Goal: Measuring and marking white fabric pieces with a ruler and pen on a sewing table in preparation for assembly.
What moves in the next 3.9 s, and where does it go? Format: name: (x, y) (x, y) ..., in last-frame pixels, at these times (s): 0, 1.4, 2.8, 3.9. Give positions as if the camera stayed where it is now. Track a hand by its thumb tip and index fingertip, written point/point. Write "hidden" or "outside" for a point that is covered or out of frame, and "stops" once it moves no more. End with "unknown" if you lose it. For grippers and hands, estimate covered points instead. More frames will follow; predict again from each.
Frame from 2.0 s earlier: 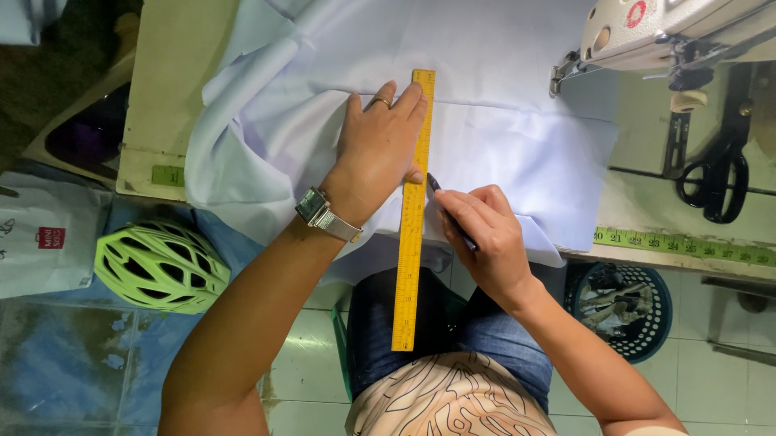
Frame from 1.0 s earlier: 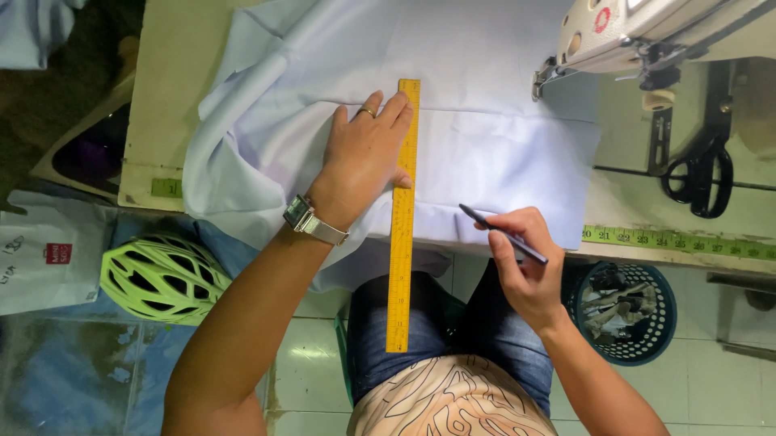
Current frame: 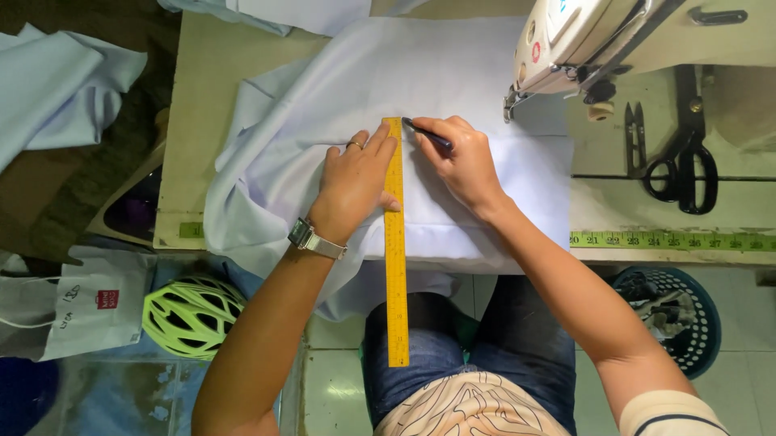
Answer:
yellow ruler: (395, 242) (395, 240) (658, 235) (678, 87)
dark pen: (428, 134) (425, 137) (752, 308) hidden
large white fabric garment: (388, 163) (388, 163) (387, 181) hidden
left hand: (398, 206)/(394, 143) (399, 206)/(394, 144) (268, 216)/(243, 202) unknown
right hand: (419, 134)/(414, 123) (416, 138)/(410, 127) (720, 312)/(730, 289) (703, 93)/(700, 66)

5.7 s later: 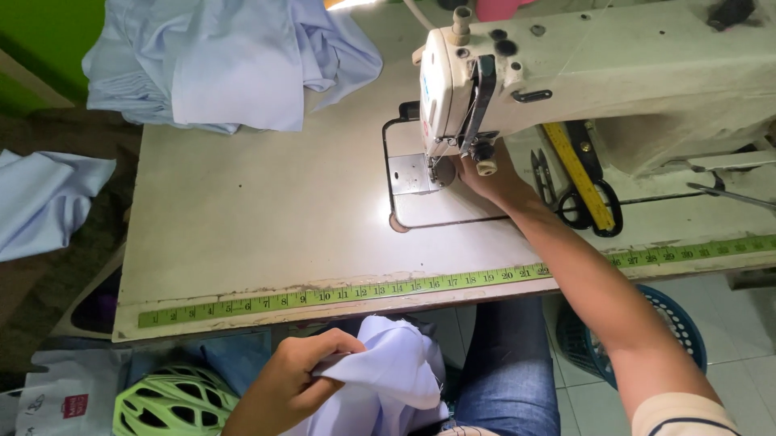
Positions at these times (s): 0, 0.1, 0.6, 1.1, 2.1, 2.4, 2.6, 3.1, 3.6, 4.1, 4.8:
large white fabric garment: (378, 378) (378, 377) (375, 370) (374, 370) (374, 366) (373, 366) (371, 367) (365, 369) (373, 351) (505, 355) (271, 202)
left hand: (348, 371)/(368, 361) (345, 369)/(366, 361) (344, 360)/(361, 352) (333, 368)/(354, 358) (336, 365)/(358, 356) (337, 363)/(358, 354) (334, 363)/(358, 353) (329, 363)/(350, 352) (355, 335)/(362, 317) (239, 412)/(258, 413) (150, 84)/(116, 58)
right hand: (493, 139)/(479, 142) (496, 135)/(500, 132) (424, 209)/(419, 191) (476, 205)/(488, 194) (442, 187)/(445, 177) (438, 182)/(446, 182) (442, 186)/(440, 180) (467, 154)/(467, 164) (427, 304)/(414, 301) (621, 272)/(620, 276) (388, 233)/(361, 198)

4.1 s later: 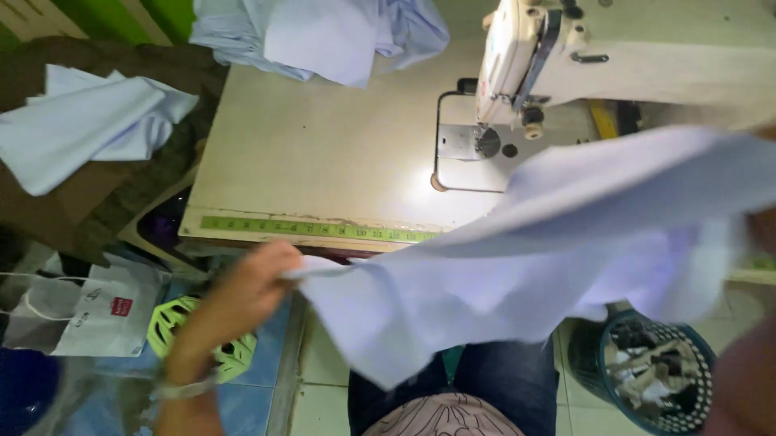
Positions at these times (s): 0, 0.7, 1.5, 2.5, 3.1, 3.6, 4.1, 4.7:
large white fabric garment: (521, 260) (345, 110) (369, 141) (358, 142) (358, 127) (356, 133) (352, 140) (344, 145)
left hand: (285, 279)/(299, 286) outside (257, 183)/(239, 149) (283, 177)/(271, 146) (371, 179)/(368, 153) (409, 189)/(413, 172) (414, 178)/(415, 160) (390, 172)/(395, 167)
right hand: (638, 181)/(637, 185) (437, 152)/(422, 114) (530, 201)/(537, 178) (422, 164)/(416, 144) (426, 162)/(420, 141) (428, 141)/(418, 132) (463, 167)/(469, 152) (422, 161)/(426, 161)

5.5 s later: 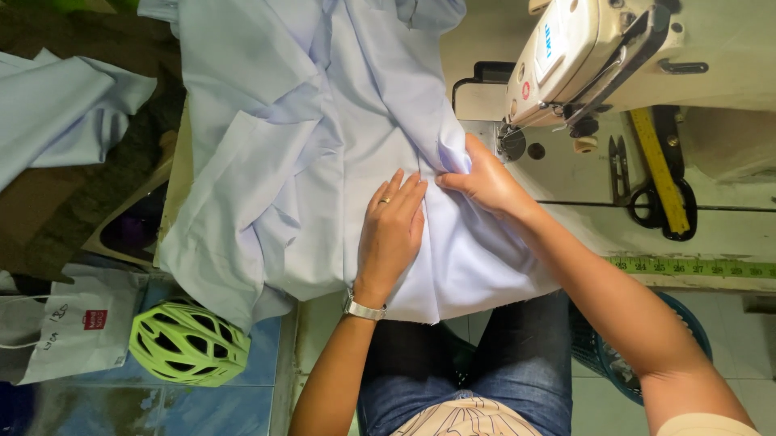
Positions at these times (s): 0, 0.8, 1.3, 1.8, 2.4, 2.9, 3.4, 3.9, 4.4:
left hand: (419, 203)/(426, 185) (420, 217)/(424, 202) (369, 193)/(366, 161) (365, 190)/(359, 159) (365, 211)/(356, 180) (368, 228)/(356, 202) (384, 206)/(364, 174) stops
right hand: (437, 177)/(448, 141) (389, 154)/(382, 140) (456, 129)/(431, 122) (428, 144)/(412, 131) (419, 205)/(416, 164) (423, 240)/(419, 183) (422, 239)/(421, 181) (422, 237)/(418, 176) (415, 223)/(411, 169)

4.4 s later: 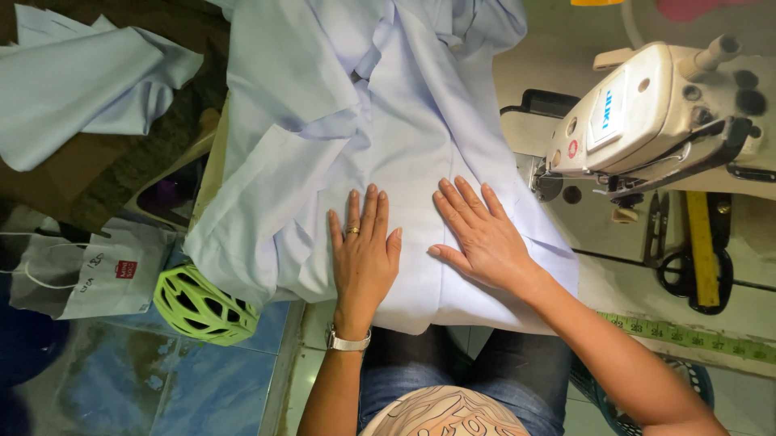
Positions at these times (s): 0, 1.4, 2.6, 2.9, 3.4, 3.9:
large white fabric garment: (376, 170) (376, 170) (369, 185) (374, 188) (370, 182) (369, 178)
left hand: (401, 230)/(384, 194) (432, 248)/(409, 211) (438, 355)/(422, 340) (437, 362)/(437, 369) (427, 341)/(432, 363) (431, 332)/(412, 304)
right hand: (430, 250)/(435, 196) (443, 287)/(453, 208) (431, 288)/(443, 213) stops

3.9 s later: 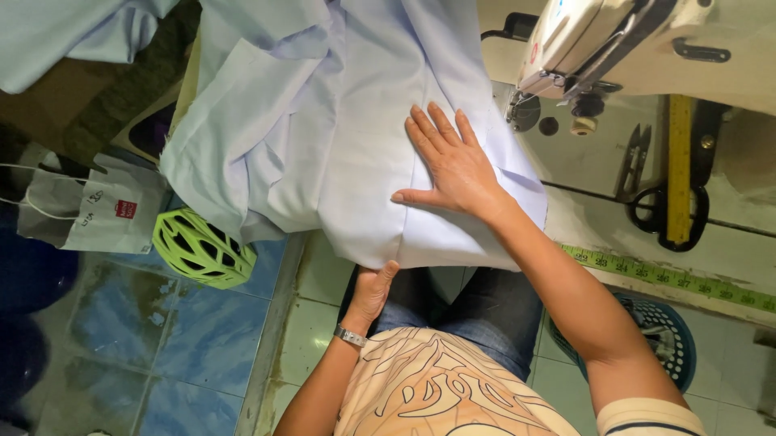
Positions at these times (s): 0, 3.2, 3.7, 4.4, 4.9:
large white fabric garment: (352, 111) (369, 93) (387, 99) outside outside
bundle of small white fabric pieces: hidden (545, 311) (550, 304) (565, 279) (381, 155)
left hand: (400, 257)/(384, 233) (299, 111)/(217, 46) (316, 72)/(308, 28) (456, 127)/(482, 61) (367, 161)/(370, 122)

